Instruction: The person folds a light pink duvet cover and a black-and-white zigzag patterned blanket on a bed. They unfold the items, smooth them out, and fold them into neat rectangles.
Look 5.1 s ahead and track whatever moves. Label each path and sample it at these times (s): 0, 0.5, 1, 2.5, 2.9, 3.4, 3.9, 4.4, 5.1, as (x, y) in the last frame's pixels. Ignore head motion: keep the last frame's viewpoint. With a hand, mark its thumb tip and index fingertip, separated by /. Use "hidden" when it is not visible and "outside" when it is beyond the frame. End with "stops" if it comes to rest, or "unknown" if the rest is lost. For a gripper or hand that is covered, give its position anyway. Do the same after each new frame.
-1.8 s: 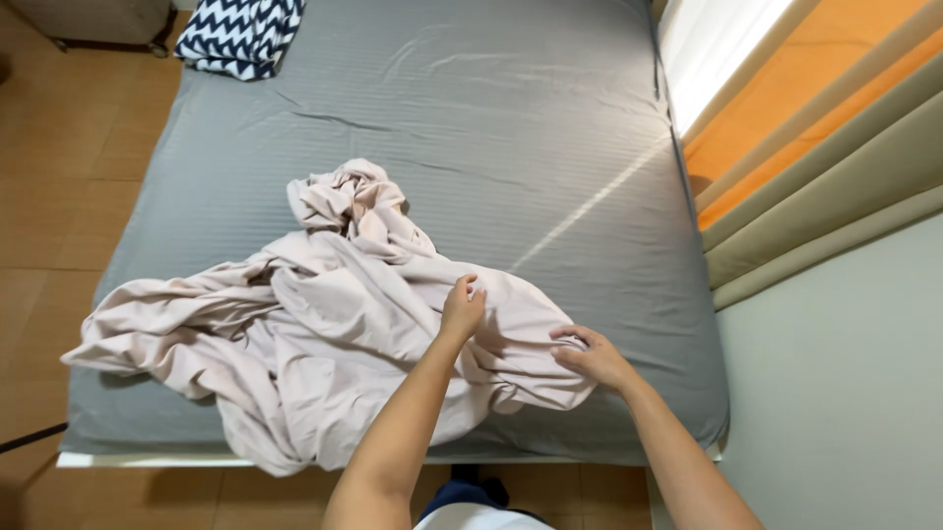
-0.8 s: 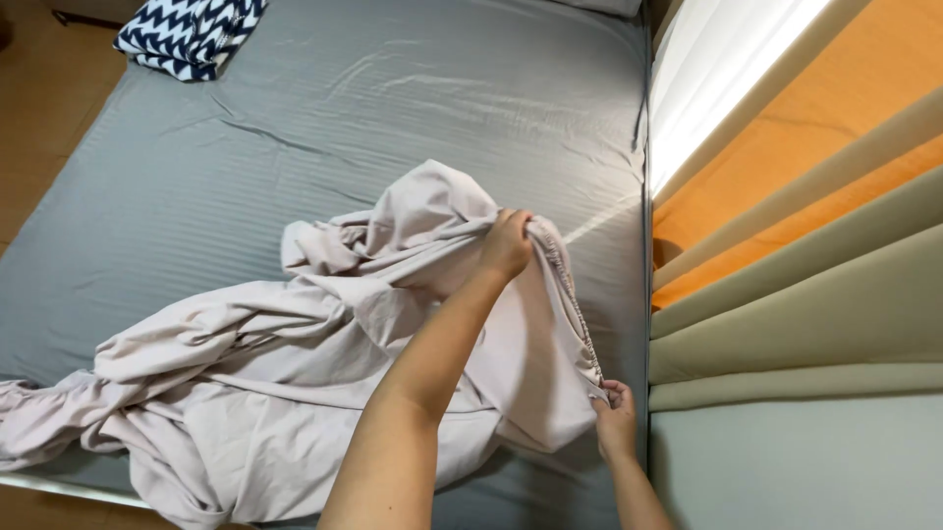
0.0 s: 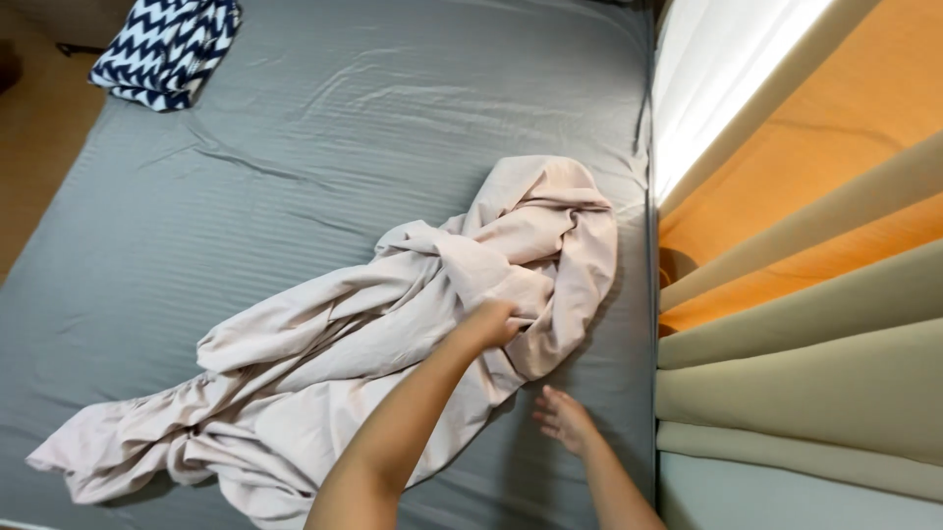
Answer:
light pink sheet: (398, 331) (394, 343) (405, 355) (481, 447) (457, 435) (404, 424) (333, 467) (256, 498) (235, 463)
left hand: (515, 323)/(519, 318) (483, 440)/(487, 431) outside/(477, 477) outside (315, 475)/(312, 440) (178, 414)/(213, 411) (126, 413)/(162, 401) (101, 484)/(117, 487) (201, 456)/(222, 410)
right hand: (548, 388)/(543, 392) (498, 415)/(474, 436) (559, 436)/(537, 436) outside outside/(346, 523) outside/(349, 524) outside outside outside

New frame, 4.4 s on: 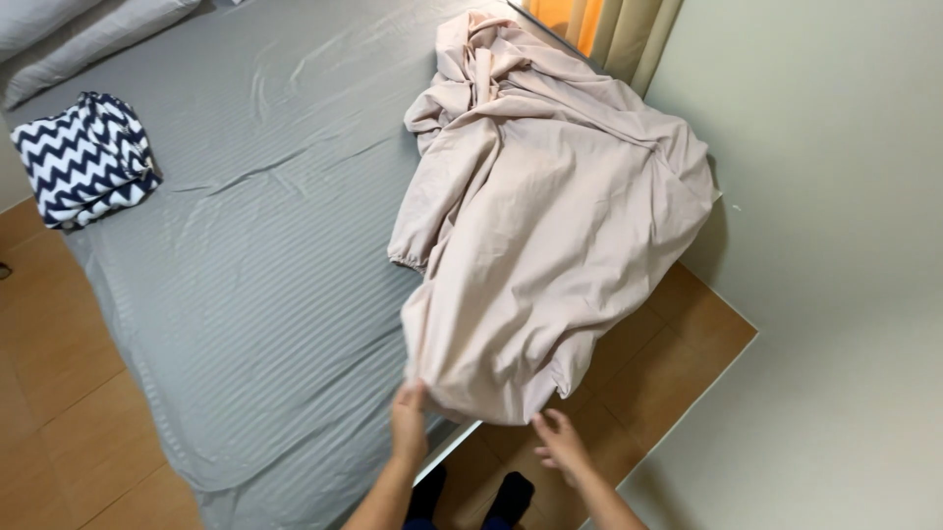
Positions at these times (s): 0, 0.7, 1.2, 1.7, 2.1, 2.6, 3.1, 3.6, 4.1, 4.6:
light pink sheet: (538, 221) (510, 219) (452, 256) (422, 287) (416, 314) (405, 308) (392, 300) (376, 292) (398, 333) (499, 286)
left hand: (420, 382)/(429, 379) (452, 326)/(426, 314) (278, 366)/(295, 349) (211, 393)/(236, 374) (184, 446)/(208, 433) (269, 455)/(278, 458) (269, 419)/(277, 403) (244, 413)/(250, 408) (245, 524)/(253, 521) (249, 477)/(259, 476)
right hand: (536, 418)/(550, 411) (410, 434)/(414, 425) (417, 471)/(443, 440) (381, 513)/(382, 499) outside (305, 470)/(288, 469) (240, 521)/(242, 510) (270, 505)/(286, 493) (264, 508)/(302, 494) (288, 518)/(296, 509)

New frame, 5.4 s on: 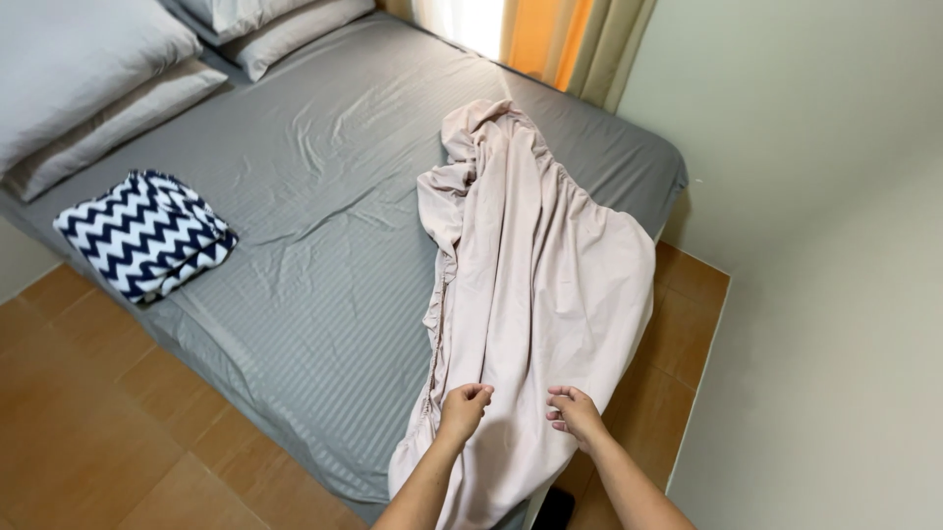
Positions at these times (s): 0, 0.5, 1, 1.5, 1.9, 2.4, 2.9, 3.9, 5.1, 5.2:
light pink sheet: (523, 302) (523, 302) (523, 302) (535, 267) (522, 279) (527, 321) (477, 334) (481, 287) (484, 314) (463, 335)
left hand: (492, 389)/(494, 395) (506, 378)/(501, 378) (515, 386)/(494, 373) (484, 389)/(484, 385) (477, 392)/(478, 381) (420, 401)/(428, 394) (392, 409)/(398, 405) (397, 322)/(401, 323) (335, 318)/(337, 312) (361, 335)/(364, 332)
right hand: (551, 398)/(549, 391) (562, 334)/(560, 338) (544, 322)/(541, 310) (561, 315)/(558, 316) (613, 328)/(608, 321) (664, 349)/(662, 336) (512, 414)/(508, 419) (554, 314)/(569, 313) (669, 340)/(659, 335) (593, 393)/(579, 394)

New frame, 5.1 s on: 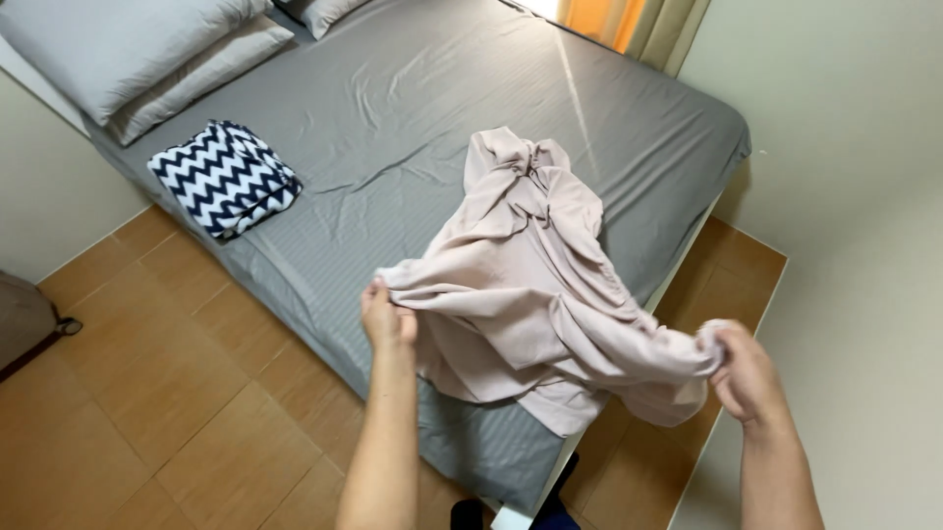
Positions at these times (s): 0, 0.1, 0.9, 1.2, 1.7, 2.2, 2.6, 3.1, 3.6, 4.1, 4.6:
light pink sheet: (530, 287) (508, 307) (489, 372) (481, 373) (424, 358) (389, 348) (394, 327) (389, 292) (367, 285) (365, 310) (291, 329)
left hand: (377, 280)/(379, 275) (403, 299)/(405, 297) (471, 426)/(475, 409) (410, 444)/(415, 422) (227, 370)/(239, 362) (304, 366)/(307, 342) (258, 339)/(265, 326) (224, 276)/(228, 271) (340, 282)/(319, 237) (316, 262)/(323, 254) (183, 275)/(192, 264)
right hand: (737, 328)/(726, 322) (648, 379)/(631, 379) (542, 498)/(540, 477) (567, 474)/(564, 461) (552, 420)/(556, 407) (375, 379)/(369, 362) (390, 348)/(383, 338) (410, 306)/(407, 304) (339, 251)/(335, 239) (368, 277)/(360, 260) (298, 331)/(307, 316)

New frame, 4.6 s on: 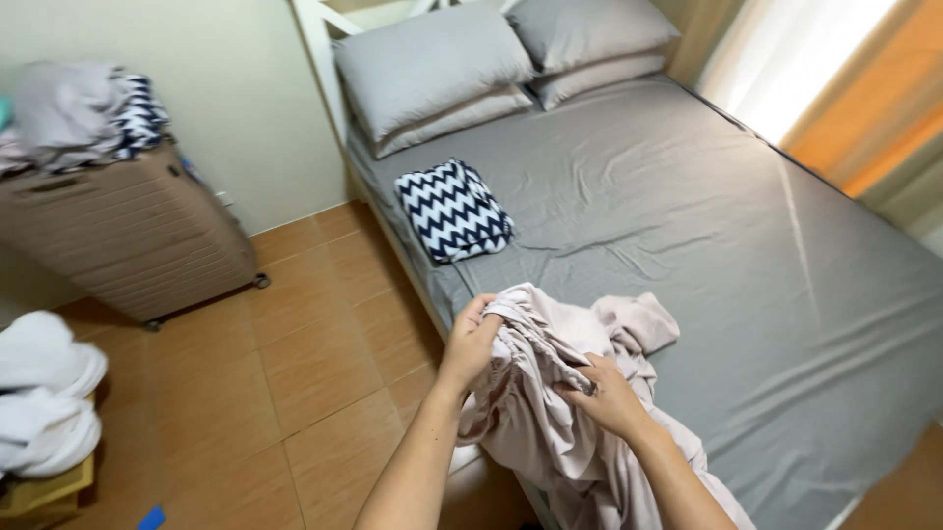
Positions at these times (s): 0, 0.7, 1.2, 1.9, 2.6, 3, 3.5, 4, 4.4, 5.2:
light pink sheet: (567, 390) (538, 383) (584, 396) (610, 340) (588, 405) (684, 459) outside outside outside outside
left hand: (503, 311)/(511, 303) (443, 352)/(437, 355) (569, 321)/(571, 310) (538, 267)/(564, 271) (649, 343)/(662, 367) (724, 388)/(726, 373) (753, 460)/(805, 491) (629, 452)/(642, 474) (717, 505)/(713, 486) (700, 520)/(666, 506)
right hand: (560, 391)/(563, 377) (557, 297)/(554, 290) (575, 407)/(561, 376) (679, 259)/(643, 250) (679, 417)/(719, 372) (772, 478)/(759, 459) outside outside outside outside

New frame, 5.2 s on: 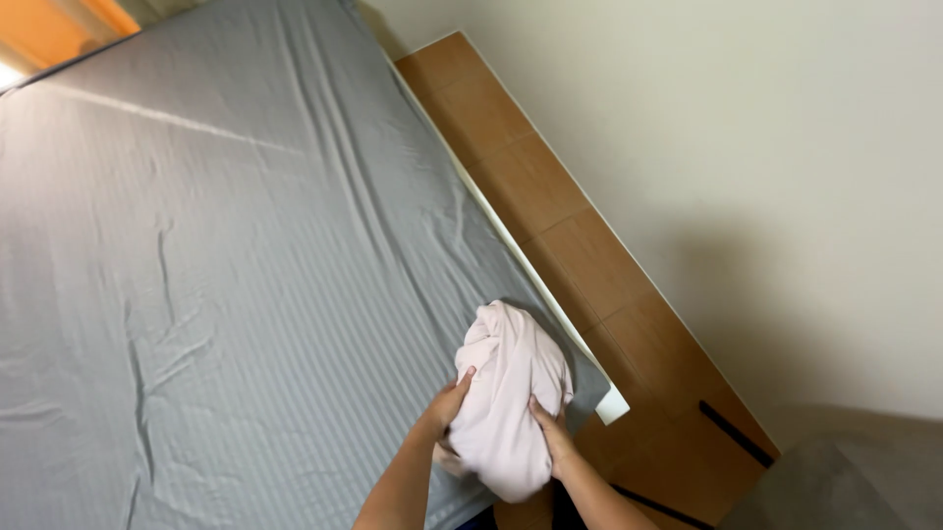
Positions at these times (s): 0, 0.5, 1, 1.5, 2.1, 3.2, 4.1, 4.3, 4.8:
light pink sheet: (505, 397) (597, 474) outside outside outside hidden hidden hidden hidden
left hand: (473, 369)/(463, 377) (546, 446)/(570, 448) outside outside outside outside outside outside outside
right hand: (528, 399)/(552, 394) (617, 501)/(653, 465) outside outside outside outside outside outside outside

